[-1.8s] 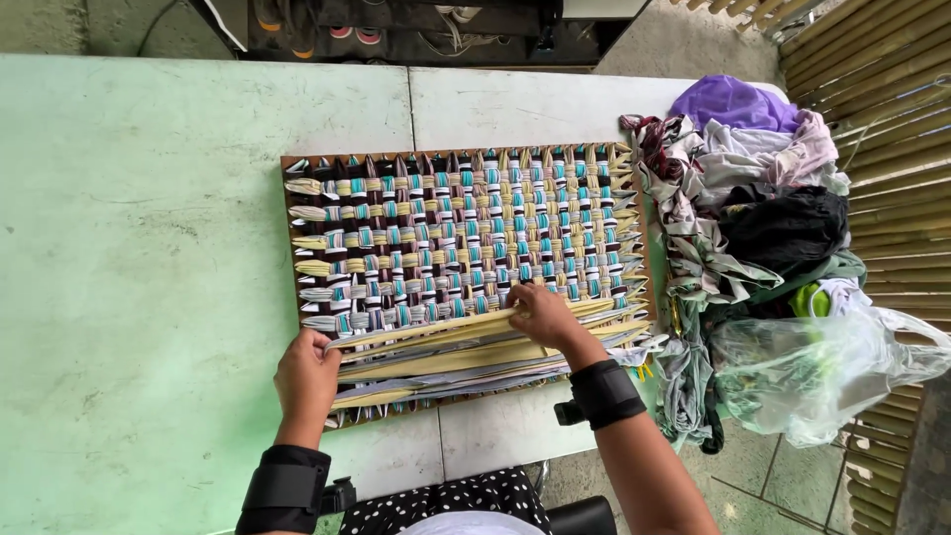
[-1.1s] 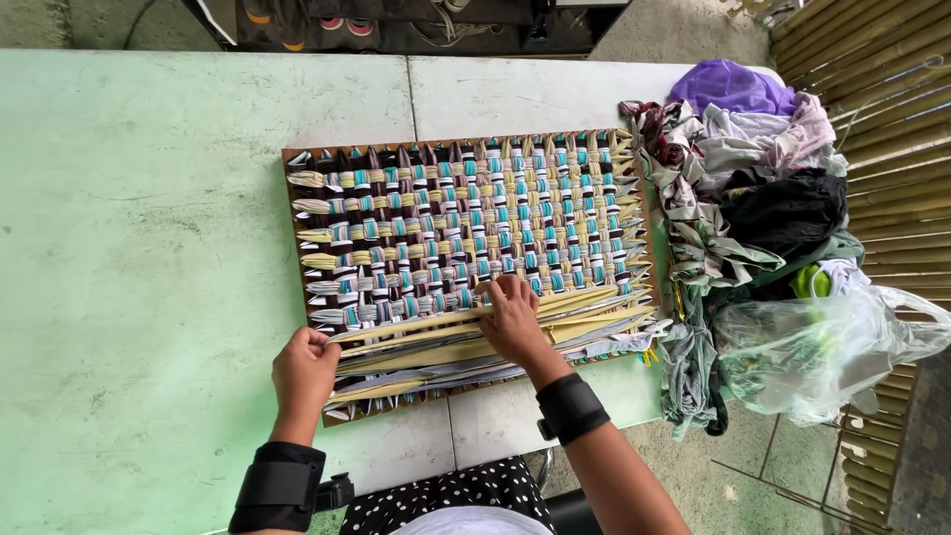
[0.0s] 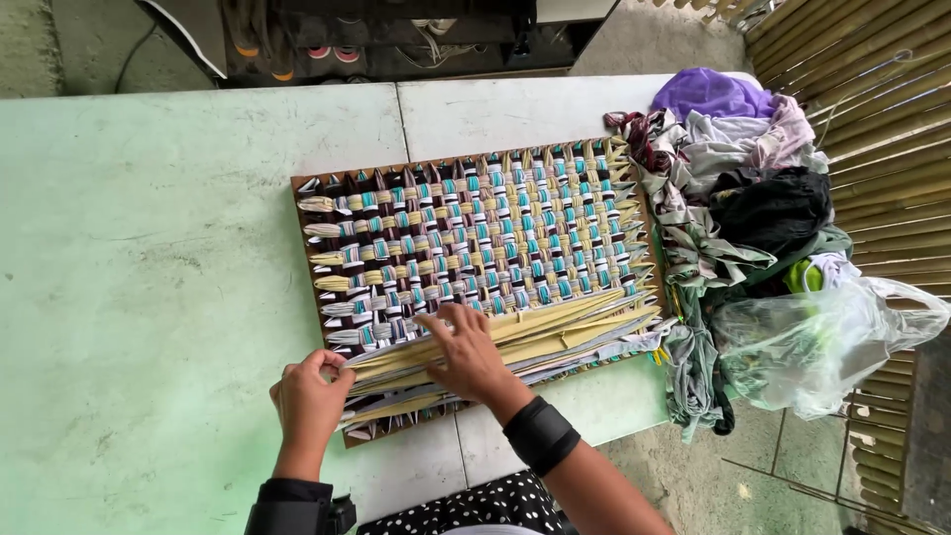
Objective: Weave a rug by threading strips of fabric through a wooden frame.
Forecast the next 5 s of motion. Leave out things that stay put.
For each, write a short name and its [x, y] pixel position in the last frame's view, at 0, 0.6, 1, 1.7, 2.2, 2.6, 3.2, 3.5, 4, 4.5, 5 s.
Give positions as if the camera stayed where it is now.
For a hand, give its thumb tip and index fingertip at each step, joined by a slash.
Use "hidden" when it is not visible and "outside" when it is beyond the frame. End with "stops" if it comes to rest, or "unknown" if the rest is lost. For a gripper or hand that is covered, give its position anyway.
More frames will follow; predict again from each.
bundle of yellow and grey fabric strips: [483, 322] [649, 314] [714, 311] [711, 307] [694, 317] [677, 310] [639, 304] [630, 308] [652, 298] [609, 289] [511, 305]
left hand: [348, 374]/[340, 367] [568, 331]/[575, 311] [644, 335]/[667, 321] [613, 297]/[601, 292] [603, 291]/[598, 296] [619, 300]/[610, 299] [626, 310]/[617, 303] [620, 302]/[611, 304] [600, 291]/[595, 297] [570, 281]/[577, 284] [349, 326]/[351, 323]
right hand: [428, 368]/[417, 319] [605, 358]/[599, 368] [774, 307]/[746, 294] [732, 273]/[727, 277] [630, 289]/[631, 289] [627, 295]/[627, 298] [620, 295]/[624, 297] [620, 305]/[618, 306] [673, 309]/[676, 303] [653, 281]/[646, 272] [648, 265]/[637, 258]

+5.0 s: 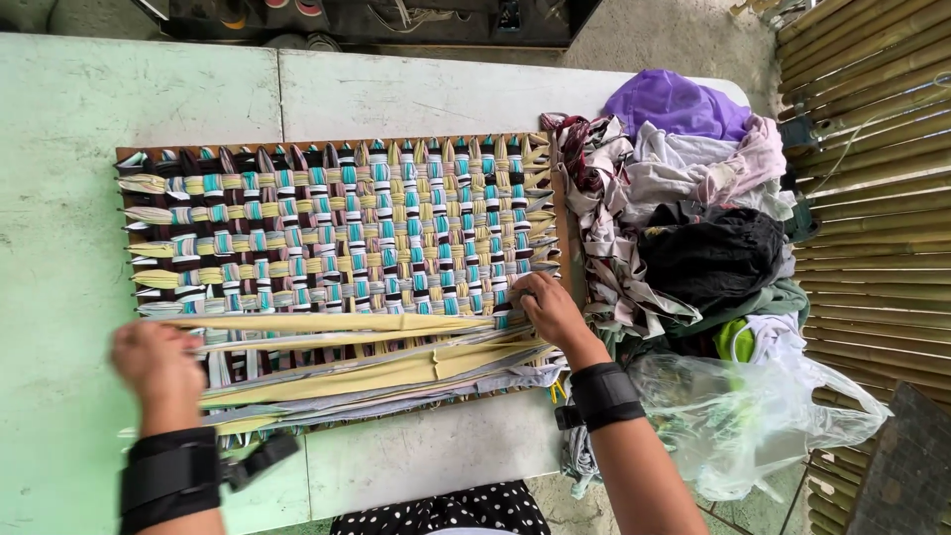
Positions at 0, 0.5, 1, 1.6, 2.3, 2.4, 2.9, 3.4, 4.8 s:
bundle of yellow and grey fabric strips: [349, 324] [361, 327] [421, 306] [428, 311] stops
left hand: [151, 326]/[151, 323] [184, 314]/[185, 320] [493, 334]/[490, 305] [485, 327]/[497, 324] [484, 327]/[493, 322] [480, 324]/[490, 322] [481, 325]/[493, 327] [485, 328]/[493, 331] [486, 320]/[487, 325]
right hand: [526, 297]/[518, 286] [528, 318]/[522, 302] [509, 327]/[510, 325] [505, 329]/[513, 330] [507, 318]/[513, 320] [510, 317]/[515, 320] [514, 317]/[515, 310] [513, 309]/[518, 310] [505, 335]/[510, 329]

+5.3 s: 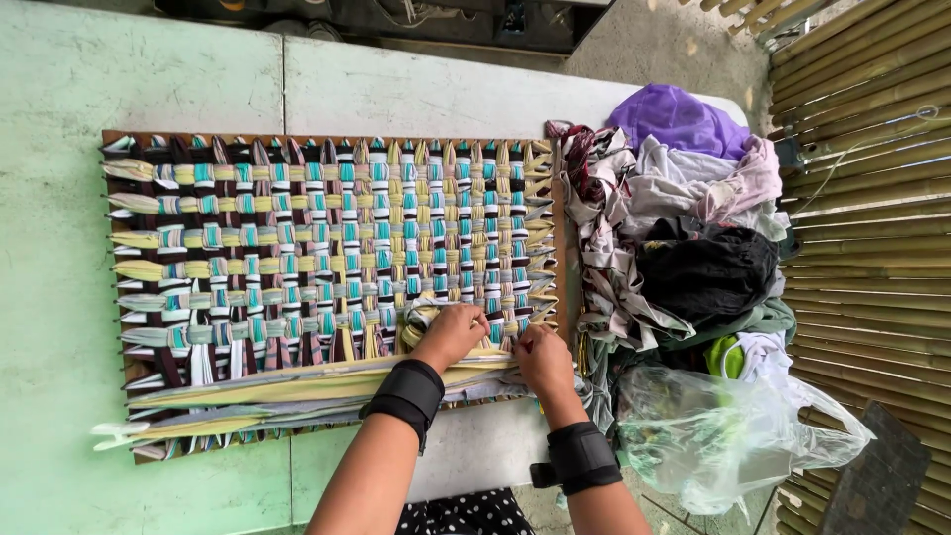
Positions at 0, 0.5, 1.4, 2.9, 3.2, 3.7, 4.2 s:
bundle of yellow and grey fabric strips: [422, 320] [425, 314] [349, 342] [370, 355] [490, 334] [612, 355] [526, 334]
left hand: [484, 326]/[482, 332] [466, 334]/[465, 341] [155, 371]/[140, 365] [218, 351]/[232, 333] [418, 330]/[434, 327] [466, 331]/[459, 331] [475, 323]/[466, 328]
right hand: [518, 344]/[525, 345] [521, 332]/[533, 324] [520, 336]/[539, 325] [289, 393]/[295, 357] [516, 345]/[503, 328] [672, 325]/[654, 328] [532, 308]/[530, 300]

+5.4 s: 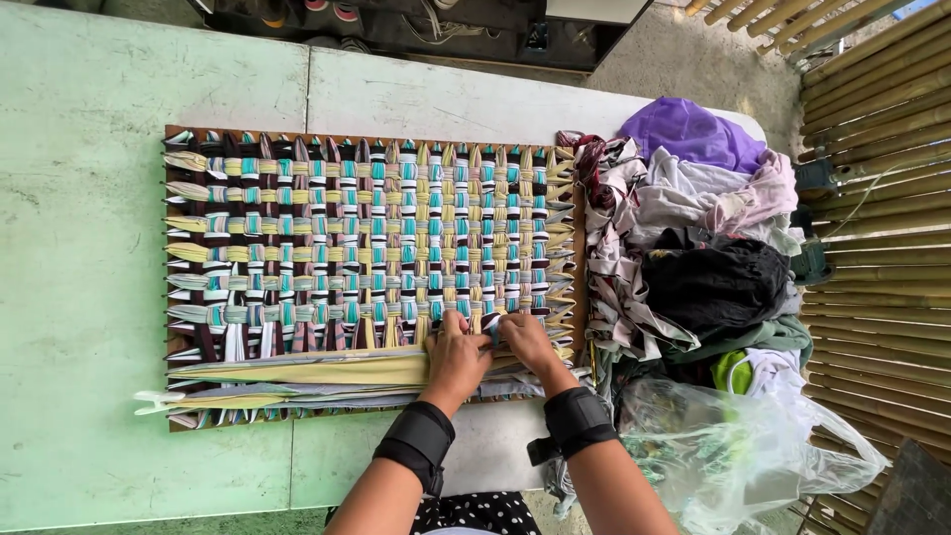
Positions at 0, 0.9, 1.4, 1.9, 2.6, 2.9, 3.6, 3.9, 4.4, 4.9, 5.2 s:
bundle of yellow and grey fabric strips: [513, 333] [507, 335] [473, 329] [377, 329] [437, 320] [413, 310] [421, 321] [416, 323] [422, 325] [396, 327] [356, 334]
left hand: [489, 354]/[485, 344] [482, 344]/[479, 342] [450, 309]/[450, 319] [182, 313]/[183, 312] [424, 308]/[426, 288] [470, 321]/[470, 315] [471, 336]/[484, 331] [464, 335]/[479, 329] [435, 333]/[450, 335] [308, 324]/[314, 269] [166, 332]/[176, 330]
right hand: [499, 326]/[500, 331] [498, 332]/[500, 334] [520, 335]/[531, 328] [530, 304]/[528, 304] [505, 349]/[502, 347] [498, 342]/[496, 335] [494, 337]/[499, 338] [508, 336]/[510, 335] [505, 336]/[522, 338] stops

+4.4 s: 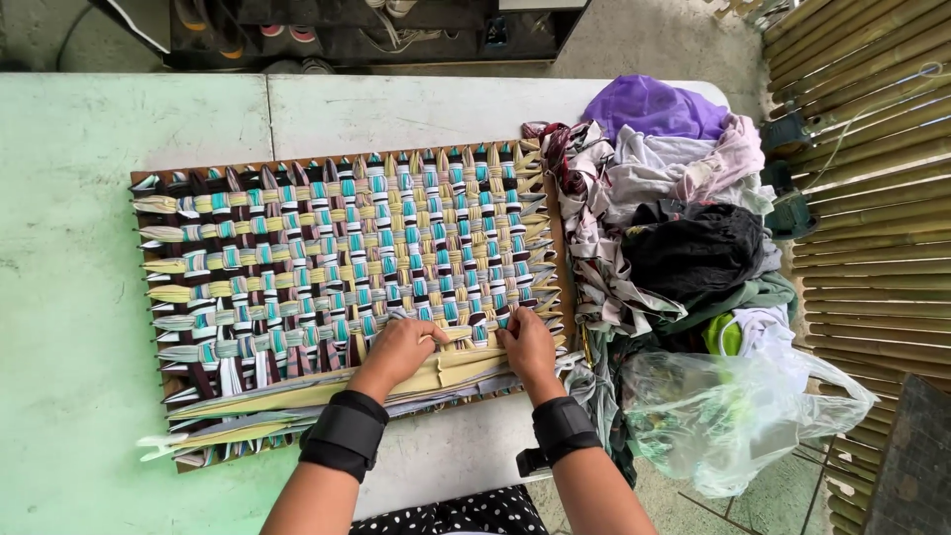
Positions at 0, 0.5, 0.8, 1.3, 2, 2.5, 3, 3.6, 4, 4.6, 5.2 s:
bundle of yellow and grey fabric strips: [416, 330] [390, 336] [353, 348] [348, 347] [339, 352] [346, 363] [571, 341] [572, 337] [521, 330] stops
left hand: [429, 336]/[444, 336] [302, 344]/[300, 289] [164, 370]/[173, 366] [181, 378]/[174, 377] [172, 376]/[170, 378] [211, 360]/[220, 359] [456, 353]/[454, 351] [454, 340]/[446, 335] [445, 330]/[439, 334] [461, 346]/[451, 347] [457, 345]/[447, 341]
right hand: [500, 330]/[517, 330] [500, 336]/[515, 331] [498, 336]/[515, 332] [487, 325]/[489, 321] [360, 344]/[361, 336] [230, 389]/[242, 375] [616, 309]/[595, 296] [596, 315]/[589, 302] [466, 334]/[471, 329] [468, 336]/[472, 335] [467, 331]/[473, 340]

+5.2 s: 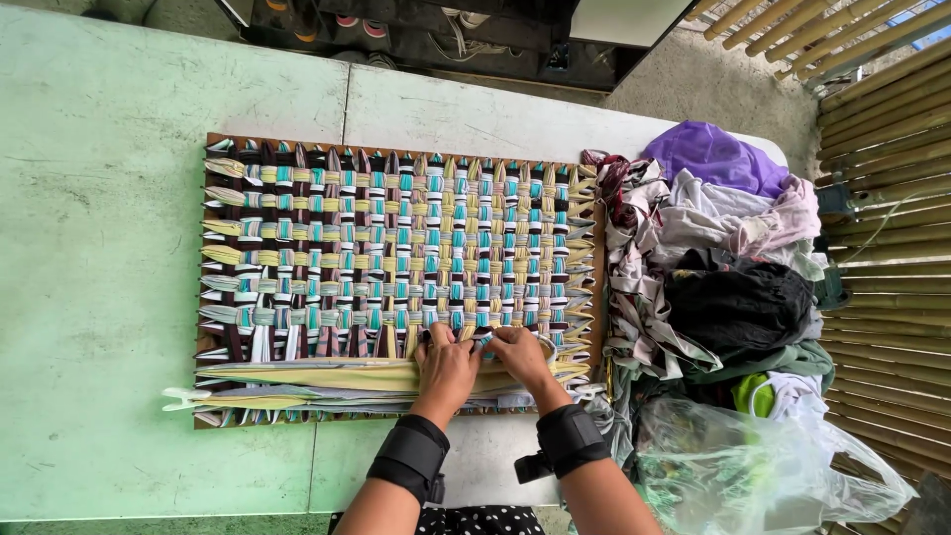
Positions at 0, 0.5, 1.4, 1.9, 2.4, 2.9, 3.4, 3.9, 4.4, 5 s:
bundle of yellow and grey fabric strips: [541, 346] [509, 348] [371, 335] [445, 322] [411, 320] [412, 334] [413, 332] [409, 324] [369, 334] [361, 341]
left hand: [480, 353]/[470, 347] [463, 332]/[460, 337] [194, 316]/[193, 312] [460, 335]/[463, 314] [459, 342]/[451, 331] [459, 338]/[468, 339] [469, 346]/[463, 341] [443, 337]/[440, 333] [230, 321]/[234, 294] [176, 340]/[182, 339]
right hand: [490, 341]/[495, 350] [521, 357]/[521, 338] [498, 347]/[512, 321] [489, 353]/[498, 344] [486, 355]/[486, 344] [491, 353]/[495, 354] [494, 348]/[493, 338] [503, 346]/[515, 339] stops

